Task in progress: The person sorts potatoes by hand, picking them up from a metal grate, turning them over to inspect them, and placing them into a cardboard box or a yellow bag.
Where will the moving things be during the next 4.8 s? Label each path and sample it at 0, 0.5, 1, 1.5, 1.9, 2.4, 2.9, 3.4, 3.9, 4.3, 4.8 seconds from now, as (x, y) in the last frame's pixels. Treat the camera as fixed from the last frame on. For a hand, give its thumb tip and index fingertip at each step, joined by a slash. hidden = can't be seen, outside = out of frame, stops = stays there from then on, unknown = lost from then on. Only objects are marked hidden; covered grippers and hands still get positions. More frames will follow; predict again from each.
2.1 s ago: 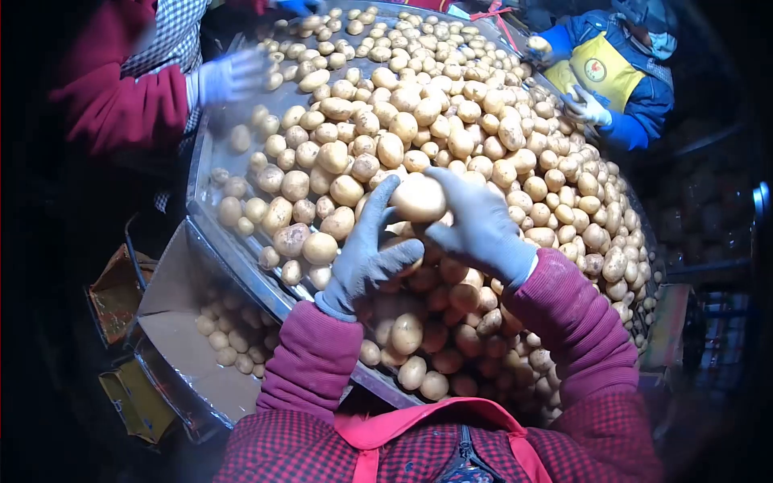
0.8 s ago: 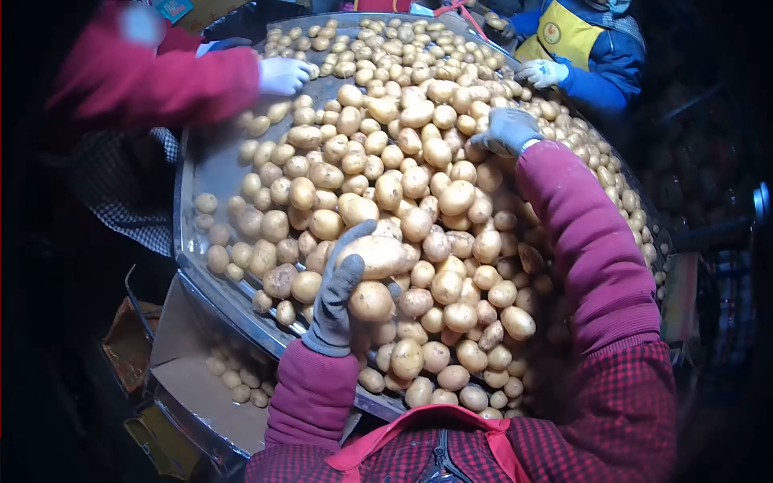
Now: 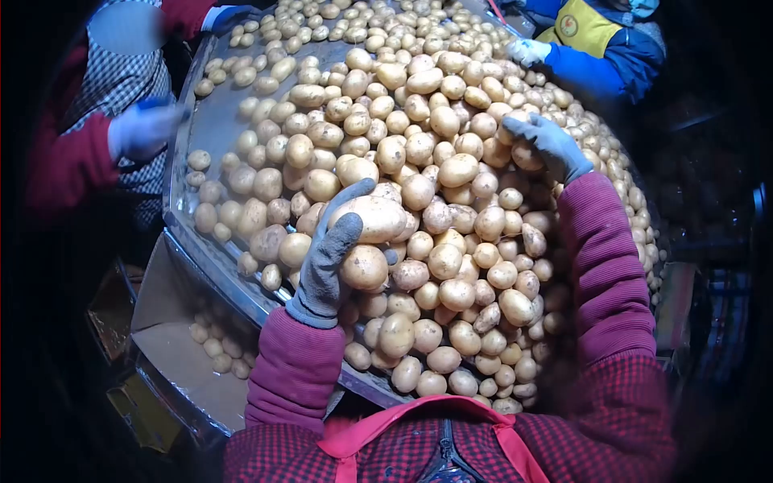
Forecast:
large oblong potato: (370, 220) (373, 217) (275, 372) (157, 440) hidden hidden hidden hidden hidden hidden hidden
round tan potato: (364, 267) (364, 262) (337, 396) (179, 442) hidden hidden hidden hidden hidden hidden hidden
pale oval potato: (516, 124) (529, 114) (362, 340) (163, 456) hidden hidden hidden hidden hidden hidden hidden
round tan potato: (528, 155) (537, 151) (388, 376) (183, 460) hidden hidden hidden hidden hidden hidden hidden
pale oval potato: hidden hidden hidden hidden hidden hidden (354, 349) (347, 340) (388, 403) (399, 411) (402, 408)
left hand: (350, 214)/(367, 185) (364, 231)/(365, 182) (302, 387)/(256, 344) (158, 448)/(154, 445) (298, 442)/(255, 429) (407, 334)/(403, 299) (377, 352)/(345, 313) (360, 343)/(333, 306) (402, 402)/(398, 383) (399, 398)/(408, 367) (404, 396)/(410, 362)
right hand: (508, 111)/(506, 122) (540, 107)/(518, 114) (372, 380)/(375, 334) (171, 463)/(165, 435) (381, 411)/(369, 386) (501, 368)/(507, 346) (433, 246)/(422, 207) (477, 413)/(470, 397) (472, 387)/(466, 358) (604, 323)/(627, 305) (605, 283)/(617, 264)

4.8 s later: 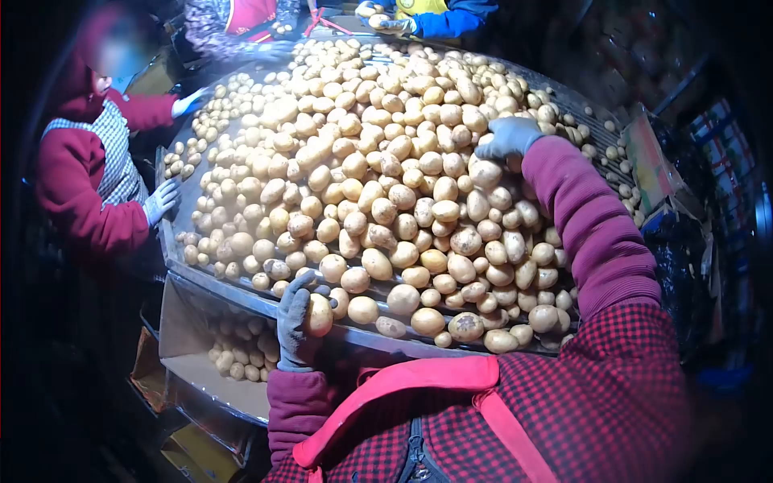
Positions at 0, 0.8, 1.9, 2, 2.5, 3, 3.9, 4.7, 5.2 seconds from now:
pale oval potato: (316, 314) (349, 299) (299, 302) (300, 327) hidden hidden hidden hidden hidden
pinkish tan potato: hidden (353, 262) (266, 280) (265, 307) (203, 429) hidden hidden hidden hidden
yellow oval potato: hidden hidden (328, 278) (319, 305) hidden hidden hidden hidden hidden
long pale potato: hidden hidden hidden hidden hidden hidden hidden (325, 168) (350, 173)
left hand: (304, 295)/(310, 274) (336, 258)/(353, 243) (266, 287)/(258, 268) (270, 314)/(251, 299) (203, 437)/(196, 428) (218, 342)/(189, 331) (301, 110)/(296, 97) (306, 181)/(285, 139) (286, 138)/(278, 119)
right hand: (478, 153)/(494, 136) (459, 80)/(468, 66) (326, 267)/(320, 248) (306, 293)/(302, 282) (216, 423)/(216, 409) (287, 308)/(273, 281) (356, 224)/(353, 190) (326, 177)/(321, 146) (361, 160)/(346, 155)

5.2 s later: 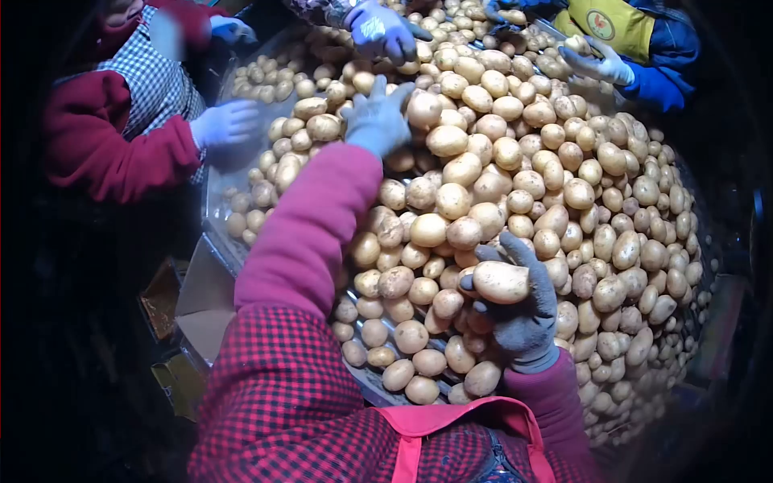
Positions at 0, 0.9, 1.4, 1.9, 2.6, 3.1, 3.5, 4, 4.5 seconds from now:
long pale potato: (500, 281) (501, 283) (503, 286) (498, 281) (480, 299) (492, 261) (496, 270) (490, 282) (491, 284)
yellowish potato: hidden hidden hidden (324, 205) (219, 433) hidden hidden hidden hidden
left hand: (410, 122)/(408, 88) (373, 252)/(353, 220) (374, 104)/(357, 70) (342, 220)/(319, 186) (218, 437)/(223, 439) (246, 407)/(210, 397) (427, 312)/(440, 276) (363, 143)/(347, 114) (407, 121)/(398, 97)
right hand: (527, 279)/(505, 241) (523, 283)/(504, 244) (540, 272)/(505, 241) (518, 269)/(496, 236) (458, 294)/(440, 259) (506, 272)/(488, 236) (538, 257)/(493, 228) (515, 273)/(490, 237) (511, 281)/(490, 240)

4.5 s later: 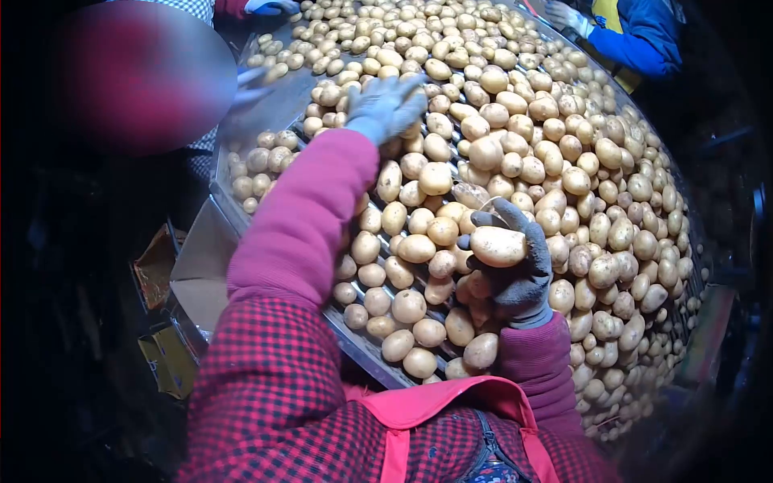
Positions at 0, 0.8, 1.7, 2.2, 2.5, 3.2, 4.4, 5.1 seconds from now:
long pale potato: (498, 245) (513, 250) (506, 272) (511, 280) (535, 315) (527, 289) (560, 324) (544, 311)
large round potato: (486, 153) (491, 157) (511, 235) (519, 243) (556, 280) (546, 257) (593, 301) (575, 288)
round tan potato: hidden hidden hidden hidden hidden hidden (559, 282) (539, 270)
left hand: (424, 101)/(416, 80) (510, 170)/(530, 142) (415, 156)/(425, 139) (446, 252)/(462, 221) (444, 141)/(454, 116) (505, 201)/(498, 184) (481, 201)/(491, 157) (399, 201)/(405, 157)
right hand: (517, 241)/(497, 206) (542, 222)/(512, 185) (546, 237)/(502, 200) (559, 245)/(502, 208) (595, 273)/(544, 231) (580, 264)/(541, 225) (532, 298)/(554, 262) (516, 294)/(528, 260)

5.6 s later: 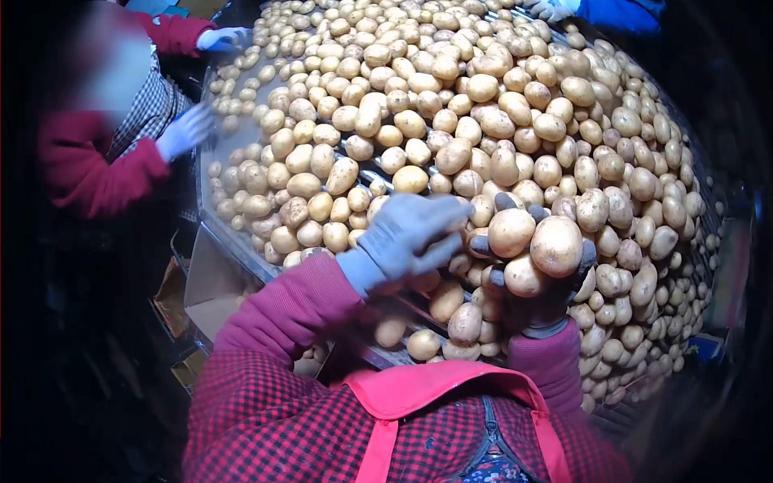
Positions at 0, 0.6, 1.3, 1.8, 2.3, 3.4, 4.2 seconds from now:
long pale potato: (524, 277) (521, 276) (523, 277) (526, 279) (532, 278) (522, 276) (469, 311)
large round potato: (556, 245) (551, 247) (550, 246) (550, 247) (554, 247) (552, 245) (476, 271)
round tan potato: (511, 232) (506, 233) (506, 233) (511, 235) (515, 234) (507, 233) (425, 281)
pale oval potato: hidden hidden hidden hidden hidden (401, 120) (306, 405)
left hand: (456, 252)/(470, 209) (458, 87)/(461, 48) (450, 142)/(457, 114) (457, 90)/(451, 58) (466, 105)/(474, 86) (432, 129)/(405, 113) (302, 421)/(304, 378)
right hand: (504, 267)/(511, 215) (494, 261)/(507, 216) (581, 249)/(519, 209) (559, 258)/(522, 219) (563, 245)/(529, 210) (536, 244)/(523, 212) (506, 303)/(456, 254)

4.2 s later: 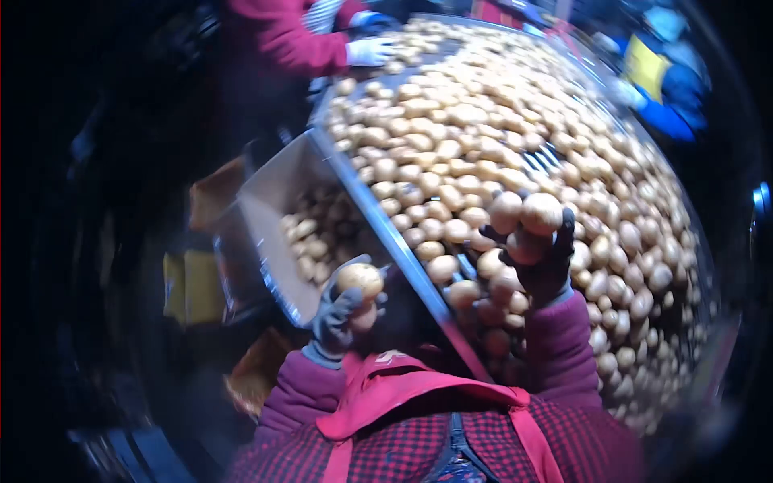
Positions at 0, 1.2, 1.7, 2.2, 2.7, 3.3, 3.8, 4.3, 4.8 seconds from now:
scarred brownish potato: hidden hidden hidden hidden (484, 272) (393, 297) hidden hidden hidden
pinkish oval potato: hidden hidden hidden hidden hidden hidden hidden (572, 373) (462, 259)
left hand: (352, 289)/(366, 261) (214, 283)/(202, 278) (446, 196)/(425, 165) (500, 158)/(487, 135) (491, 304)/(469, 229) (411, 305)/(398, 269) (460, 231)/(459, 191) (507, 284)/(520, 261) (466, 259)/(475, 236)
right hand: (559, 233)/(527, 207) (237, 287)/(238, 273) (473, 292)/(468, 276) (537, 303)/(527, 288) (486, 279)/(476, 257) (414, 299)/(399, 283) (485, 283)/(495, 255) (586, 361)/(571, 351) (495, 318)/(501, 296)

